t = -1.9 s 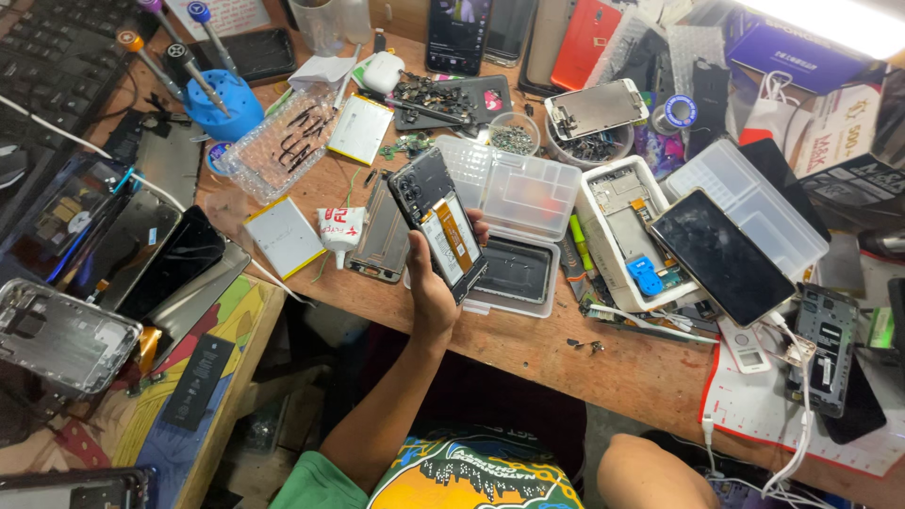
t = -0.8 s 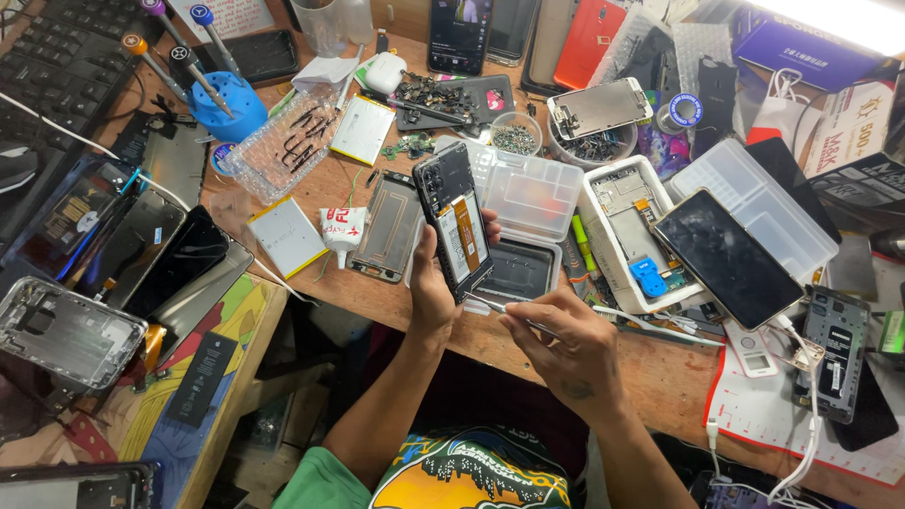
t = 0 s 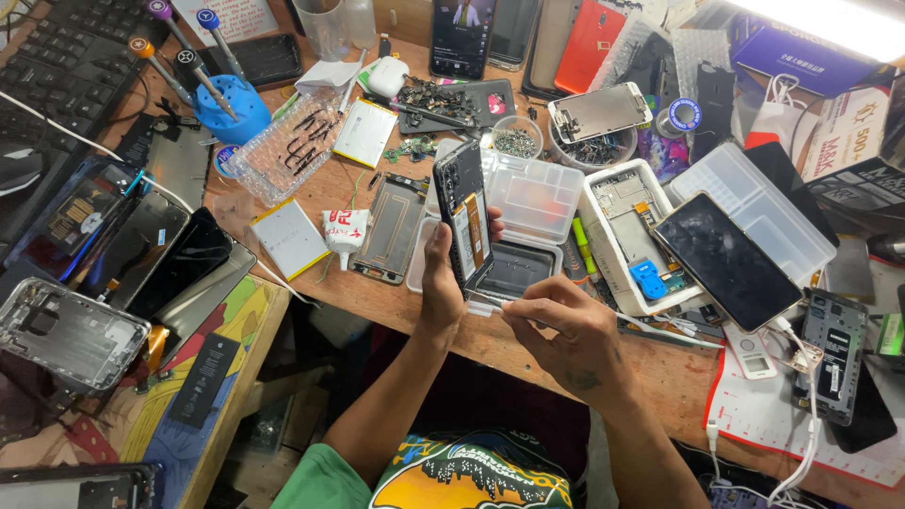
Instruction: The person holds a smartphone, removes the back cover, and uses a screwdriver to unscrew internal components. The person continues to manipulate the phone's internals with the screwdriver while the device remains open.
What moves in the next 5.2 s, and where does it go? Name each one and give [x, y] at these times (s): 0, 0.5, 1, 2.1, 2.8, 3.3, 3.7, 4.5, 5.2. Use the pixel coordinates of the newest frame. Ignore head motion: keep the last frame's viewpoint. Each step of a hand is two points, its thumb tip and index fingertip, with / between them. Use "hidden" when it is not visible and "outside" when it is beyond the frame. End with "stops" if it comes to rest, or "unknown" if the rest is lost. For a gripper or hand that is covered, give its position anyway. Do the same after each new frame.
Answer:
black smartphone with exposed battery: [464, 219] [479, 210] [482, 208] [481, 206] [484, 208] [479, 209] [477, 207] [515, 240] [474, 217]
silver precision screwdriver with red cap: [520, 312] [528, 298] [535, 296] [529, 297] [532, 295] [527, 294] [532, 294] [574, 277] [541, 312]
left hand: [438, 223]/[487, 209] [461, 227]/[497, 199] [462, 223]/[500, 197] [463, 224]/[499, 199] [467, 224]/[500, 202] [461, 221]/[496, 199] [458, 222]/[494, 199] [484, 227]/[531, 239] [438, 208]/[498, 203]
right hand: [506, 319]/[507, 307] [525, 298]/[524, 296] [522, 304]/[524, 285] [519, 304]/[515, 279] [526, 308]/[515, 286] [520, 300]/[518, 279] [520, 305]/[515, 285] [561, 284]/[563, 263] [539, 324]/[542, 316]

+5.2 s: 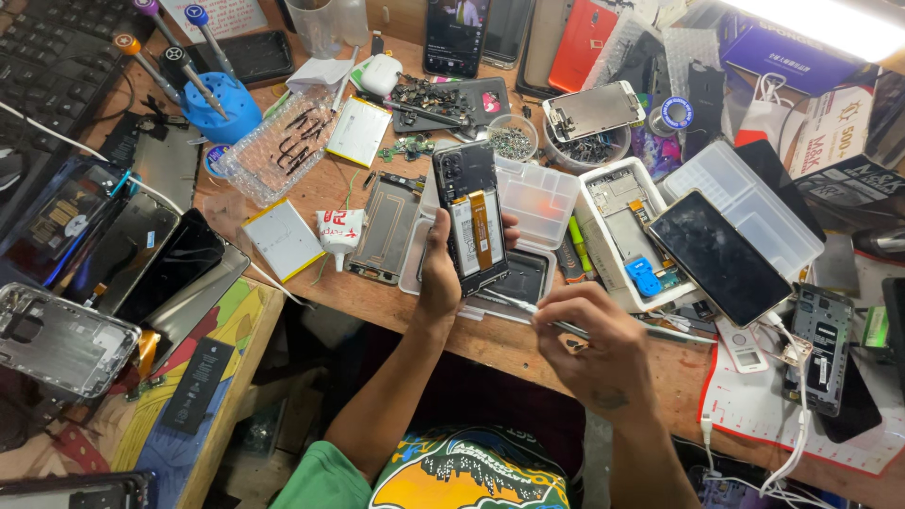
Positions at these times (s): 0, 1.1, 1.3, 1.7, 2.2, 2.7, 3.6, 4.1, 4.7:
black smartphone with exposed battery: [471, 219] [462, 214] [463, 214] [465, 215] [465, 216] [464, 216] [473, 224] [513, 255] [488, 279]
silver precision screwdriver with red cap: [539, 312] [520, 313] [519, 312] [520, 313] [520, 313] [522, 311] [560, 292] [571, 301] [583, 294]
left hand: [436, 210]/[495, 205] [433, 216]/[489, 205] [436, 217]/[489, 207] [437, 219]/[489, 207] [440, 219]/[490, 208] [438, 219]/[485, 207] [446, 216]/[497, 220] [496, 245]/[525, 263] [455, 257]/[511, 270]
right hand: [537, 325]/[540, 317] [511, 315]/[516, 303] [508, 321]/[511, 307] [508, 319]/[509, 302] [515, 322]/[512, 306] [515, 319]/[515, 293] [555, 299]/[556, 280] [569, 309]/[564, 290] [576, 295]/[585, 288]

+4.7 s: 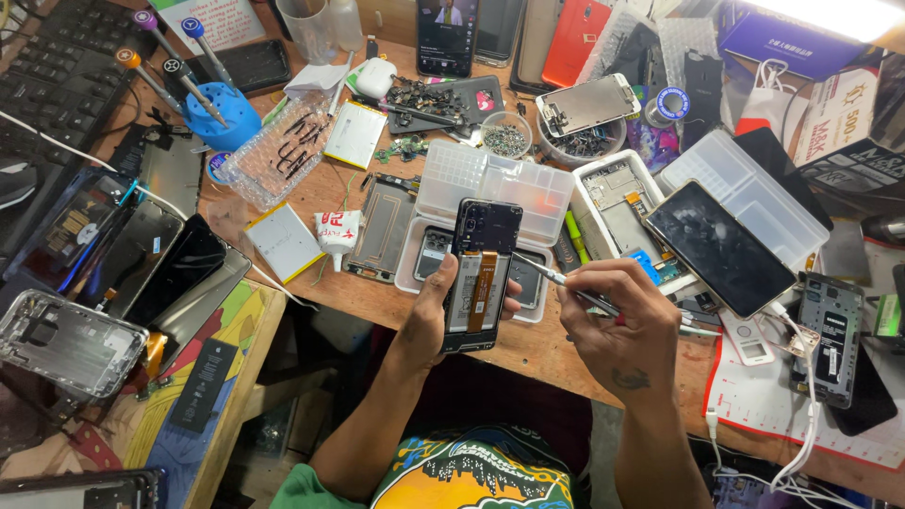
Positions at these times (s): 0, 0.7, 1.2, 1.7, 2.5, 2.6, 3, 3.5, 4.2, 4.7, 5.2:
black smartphone with exposed battery: [479, 276] [481, 288] [478, 290] [479, 282] [480, 283] [479, 282] [477, 284] [474, 286] [492, 291] [459, 287] [456, 292]
silver precision screwdriver with red cap: [571, 287] [560, 289] [553, 291] [547, 288] [550, 291] [547, 290] [545, 288] [558, 267] [527, 260] [546, 260] [551, 290]
left hand: [445, 255]/[503, 266] [453, 283]/[497, 286] [452, 283]/[494, 298] [459, 282]/[491, 275] [463, 279]/[491, 295] [459, 281]/[489, 282] [459, 277]/[488, 295] [445, 274]/[492, 285] [474, 289]/[510, 288] [436, 275]/[478, 269] [420, 272]/[480, 279]
right hand: [565, 289]/[573, 281] [556, 288]/[562, 274] [545, 299]/[544, 276] [539, 297]/[542, 279] [542, 305]/[545, 280] [544, 302]/[546, 271] [541, 299]/[541, 275] [557, 285]/[563, 251] [517, 270]/[524, 273] [538, 265]/[531, 258] [539, 293]/[547, 276]

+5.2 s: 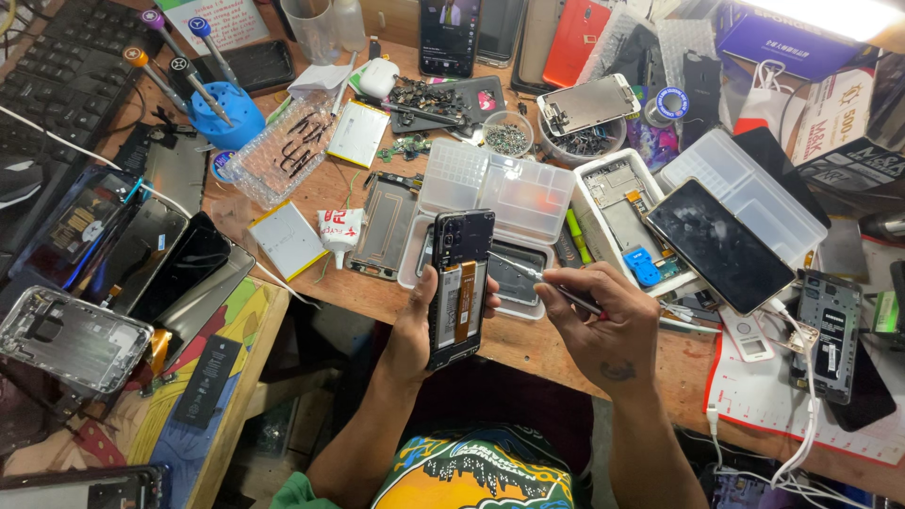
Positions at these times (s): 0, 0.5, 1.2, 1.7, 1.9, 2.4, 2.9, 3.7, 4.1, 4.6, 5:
black smartphone with exposed battery: [458, 288] [463, 291] [468, 295] [475, 287] [474, 284] [473, 284] [473, 283] [490, 275] [485, 281] stops
silver precision screwdriver with red cap: [553, 286] [547, 285] [551, 287] [547, 286] [545, 285] [544, 285] [547, 286] [557, 307] [562, 297] stops
left hand: [422, 269]/[482, 276] [434, 273]/[485, 278] [442, 281]/[490, 278] [460, 284]/[485, 254] [460, 281]/[483, 252] [458, 279]/[481, 248] [459, 275]/[482, 248] [474, 262]/[510, 261] [461, 261]/[503, 273] [471, 273]/[506, 263] [483, 292]/[507, 258]
right hand: [541, 288]/[549, 271] [537, 289]/[544, 275] [545, 286]/[550, 277] [542, 296]/[542, 274] [538, 293]/[539, 270] [540, 287]/[537, 273] [541, 296]/[543, 269] [549, 313]/[544, 300] [550, 303]/[556, 287] [544, 303]/[549, 287] [552, 294]/[553, 282]

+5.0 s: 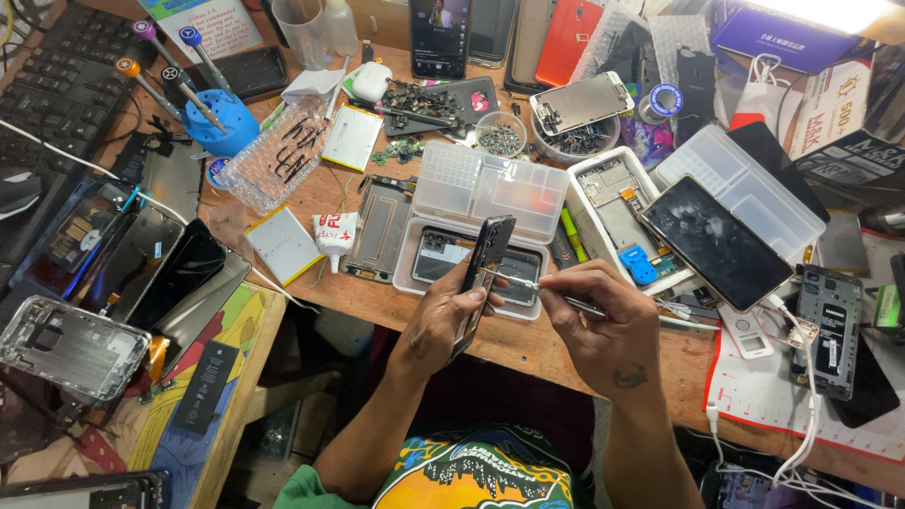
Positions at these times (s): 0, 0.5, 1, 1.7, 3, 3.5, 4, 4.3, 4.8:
black smartphone with exposed battery: [482, 283] [479, 268] [476, 267] [476, 264] [476, 283] [480, 299] [481, 296] [481, 289] [478, 301]
silver precision screwdriver with red cap: [552, 293] [543, 295] [543, 292] [542, 288] [573, 293] [559, 281] [563, 277] stops
left hand: [478, 293]/[502, 259] [479, 291]/[485, 228] [483, 286]/[487, 225] [482, 283]/[486, 221] [468, 280]/[507, 271] [473, 298]/[507, 292] [478, 305]/[507, 288] [478, 302]/[500, 266] [466, 292]/[504, 295]
right hand: [546, 294]/[546, 282] [536, 306]/[536, 282] [535, 304]/[536, 279] [535, 298]/[537, 273] [565, 300]/[577, 291] [549, 286]/[565, 277] [561, 278]/[576, 276] [561, 282]/[572, 272] [554, 284]/[569, 271]

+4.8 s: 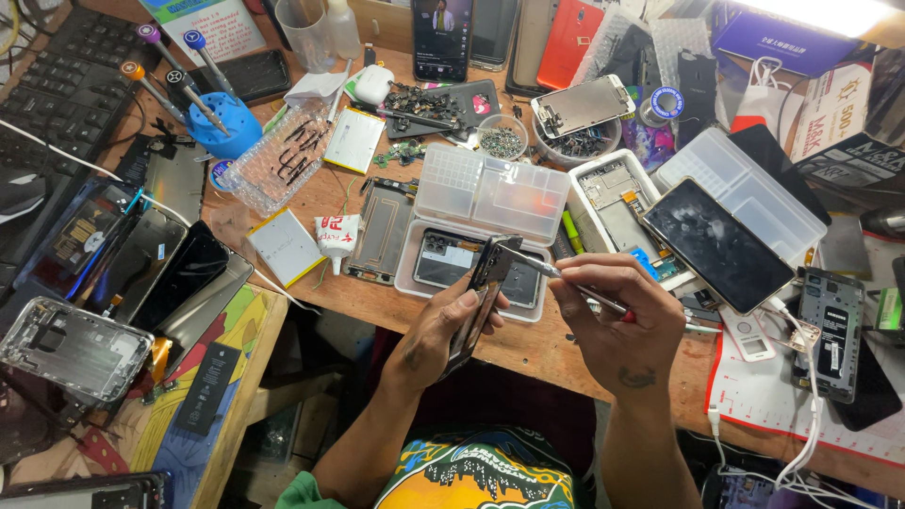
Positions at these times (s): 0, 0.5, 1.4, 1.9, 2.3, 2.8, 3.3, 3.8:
black smartphone with exposed battery: [479, 301] [483, 304] [482, 279] [478, 277] [478, 276] [476, 274] stops
left hand: [468, 292]/[505, 295] [469, 292]/[508, 297] [476, 293]/[488, 250] [476, 292]/[483, 245] [473, 292]/[482, 243] [471, 292]/[478, 245] stops
right hand: [555, 284]/[570, 271] [557, 285]/[570, 276] [550, 286]/[557, 262] [548, 287]/[556, 259] [550, 287]/[556, 271] [551, 285]/[559, 260] [545, 284]/[548, 264] [562, 286]/[570, 264]

